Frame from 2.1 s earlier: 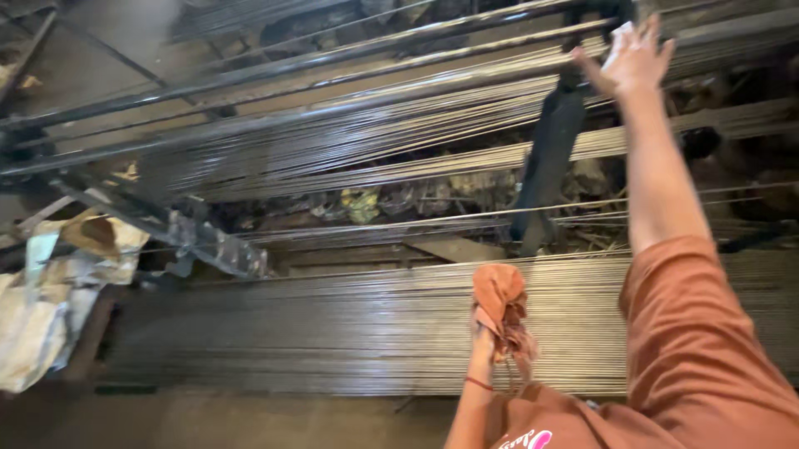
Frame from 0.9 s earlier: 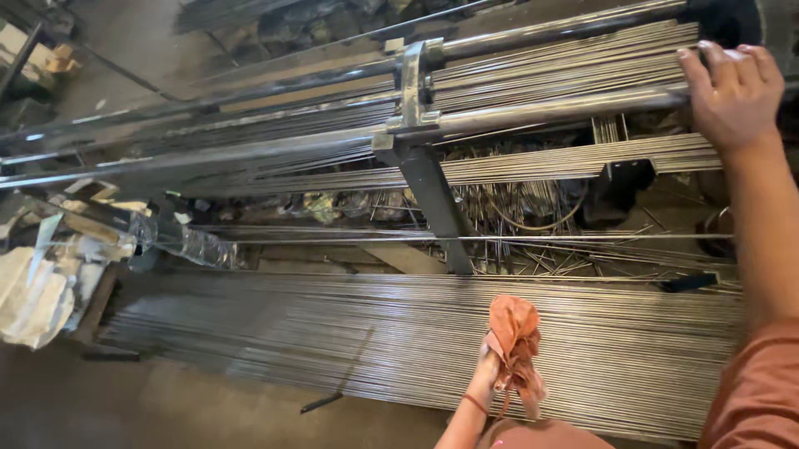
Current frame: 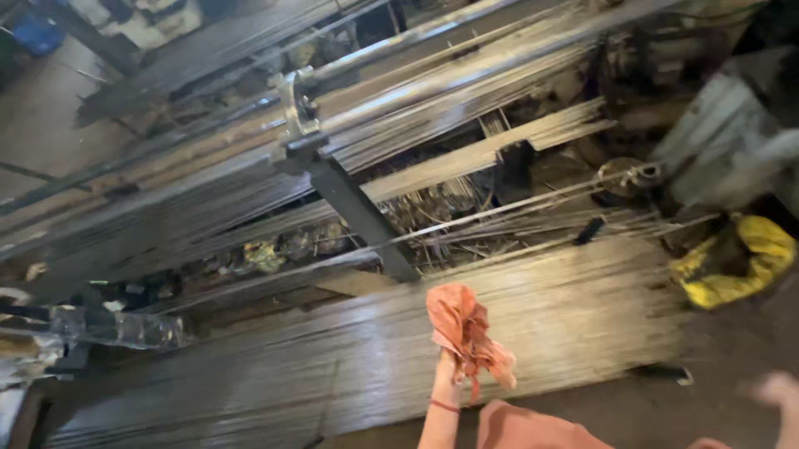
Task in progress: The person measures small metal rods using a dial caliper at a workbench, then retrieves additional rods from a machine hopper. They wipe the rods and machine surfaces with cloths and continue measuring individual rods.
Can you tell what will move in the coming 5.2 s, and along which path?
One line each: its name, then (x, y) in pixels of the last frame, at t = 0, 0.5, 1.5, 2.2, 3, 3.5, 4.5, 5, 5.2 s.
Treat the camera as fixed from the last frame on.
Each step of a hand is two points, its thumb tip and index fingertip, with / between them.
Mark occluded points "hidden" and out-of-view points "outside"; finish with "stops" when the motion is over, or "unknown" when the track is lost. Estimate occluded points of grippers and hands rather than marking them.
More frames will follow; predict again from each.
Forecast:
orange rag: (466, 331) (611, 384) outside hidden outside outside outside outside outside
left hand: (452, 322)/(471, 317) (591, 380)/(606, 371) outside outside outside outside outside outside outside
right hand: (510, 407)/(500, 390) outside outside unknown

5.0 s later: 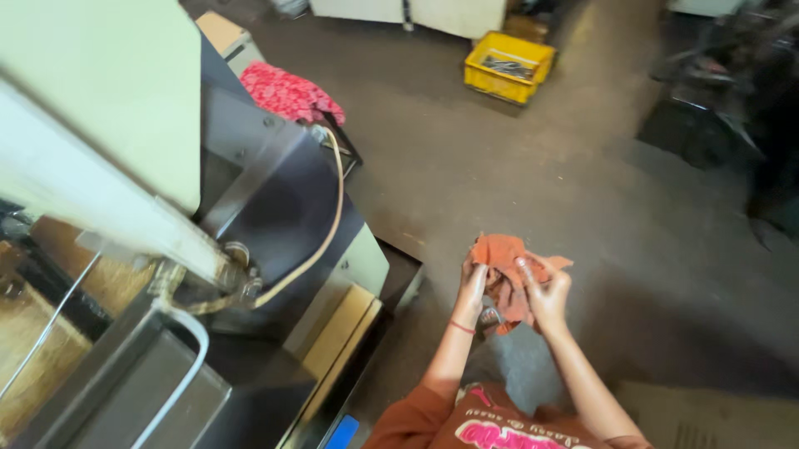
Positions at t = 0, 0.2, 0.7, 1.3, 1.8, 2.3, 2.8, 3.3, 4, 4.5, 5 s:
orange rag: (509, 274) (510, 211) (429, 131) (287, 160) (306, 159) (295, 177) (289, 166) (308, 174) (343, 112) (375, 78) (385, 71)
stool with red floral cover: (290, 97) (290, 97) (290, 97) (247, 100) (256, 118) (249, 110) (252, 112) (265, 108) (342, 39) (402, 4) outside
left hand: (485, 253)/(490, 241) (463, 197)/(467, 196) (430, 125)/(433, 128) (296, 149)/(272, 134) (304, 166)/(278, 160) (304, 173)/(270, 189) (293, 162)/(254, 163) (299, 165)/(276, 181) (343, 102)/(323, 103) (376, 71)/(367, 63) (392, 65)/(384, 56)
right hand: (521, 264)/(526, 256) (539, 188)/(535, 198) (437, 103)/(427, 124) (297, 114)/(284, 102) (276, 137)/(255, 129) (253, 148)/(242, 143) (292, 101)/(296, 133) (296, 92)/(292, 126) (387, 38)/(375, 67) (454, 20)/(435, 47) (467, 18)/(461, 41)

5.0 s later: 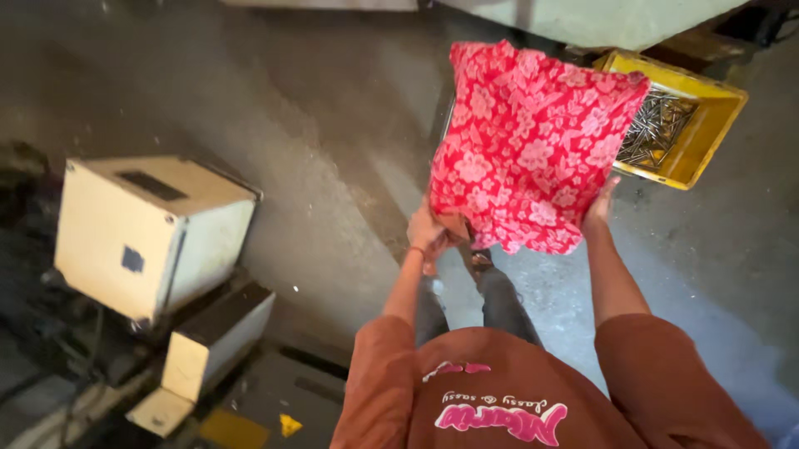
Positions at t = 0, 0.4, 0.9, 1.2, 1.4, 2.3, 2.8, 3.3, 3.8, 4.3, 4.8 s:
orange rag: (447, 233) (357, 204) (407, 99) (407, 111) (342, 65) outside outside outside outside outside outside
stool with red floral cover: (534, 146) (530, 156) (534, 164) (536, 161) (530, 165) (444, 74) stops
left hand: (455, 214)/(430, 178) (347, 197)/(326, 143) (402, 97)/(445, 55) (400, 108)/(437, 89) (341, 70)/(363, 54) outside outside outside outside outside outside
right hand: (628, 153)/(591, 149) (604, 207)/(627, 204) (517, 276)/(491, 249) (513, 252)/(507, 216) (505, 254)/(500, 220) outside outside outside outside outside outside

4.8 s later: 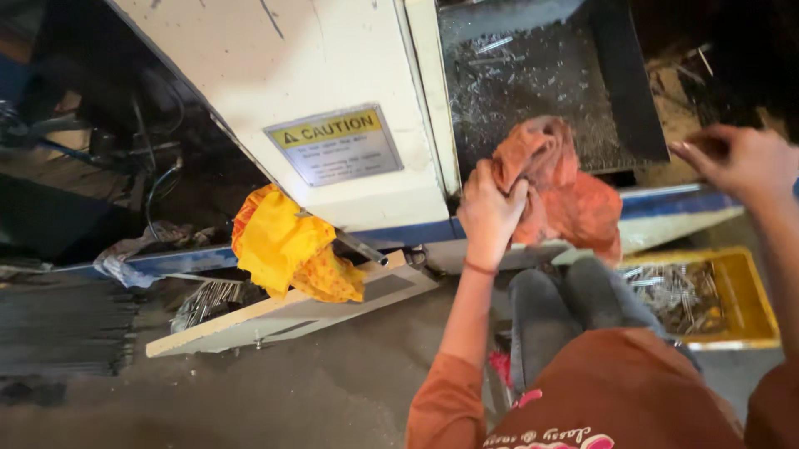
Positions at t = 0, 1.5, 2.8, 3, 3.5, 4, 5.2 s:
orange rag: (556, 190) (539, 182) (162, 268) (193, 252) (218, 274) (304, 287) (304, 287)
yellow patterned cloth: (290, 247) (290, 247) (290, 247) (290, 247) (290, 247) (302, 241) (730, 241)
left hand: (525, 182)/(495, 171) (455, 137)/(432, 139) (137, 236)/(69, 255) (233, 206)/(194, 202) (270, 229)/(243, 213) (285, 221)/(266, 215) (558, 150)/(542, 140)
right hand: (669, 153)/(693, 147) (615, 123)/(628, 125) unknown

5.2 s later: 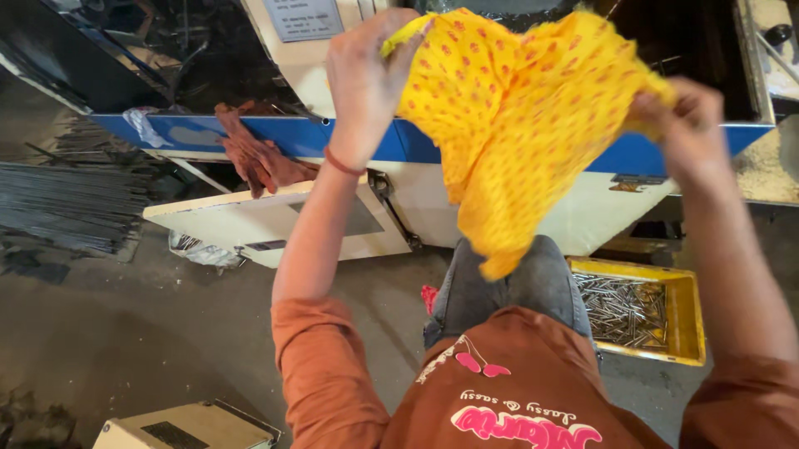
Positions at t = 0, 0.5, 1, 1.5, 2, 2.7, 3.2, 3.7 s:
yellow patterned cloth: (518, 112) (603, 159) (766, 302) (497, 304) (519, 316) (524, 304) stops
left hand: (421, 32)/(411, 22) (496, 141)/(502, 112) (680, 398)/(729, 345) (393, 330)/(406, 320) (446, 283)/(438, 286) (463, 342)/(463, 318) (378, 364)/(383, 354) (517, 101)/(509, 101)

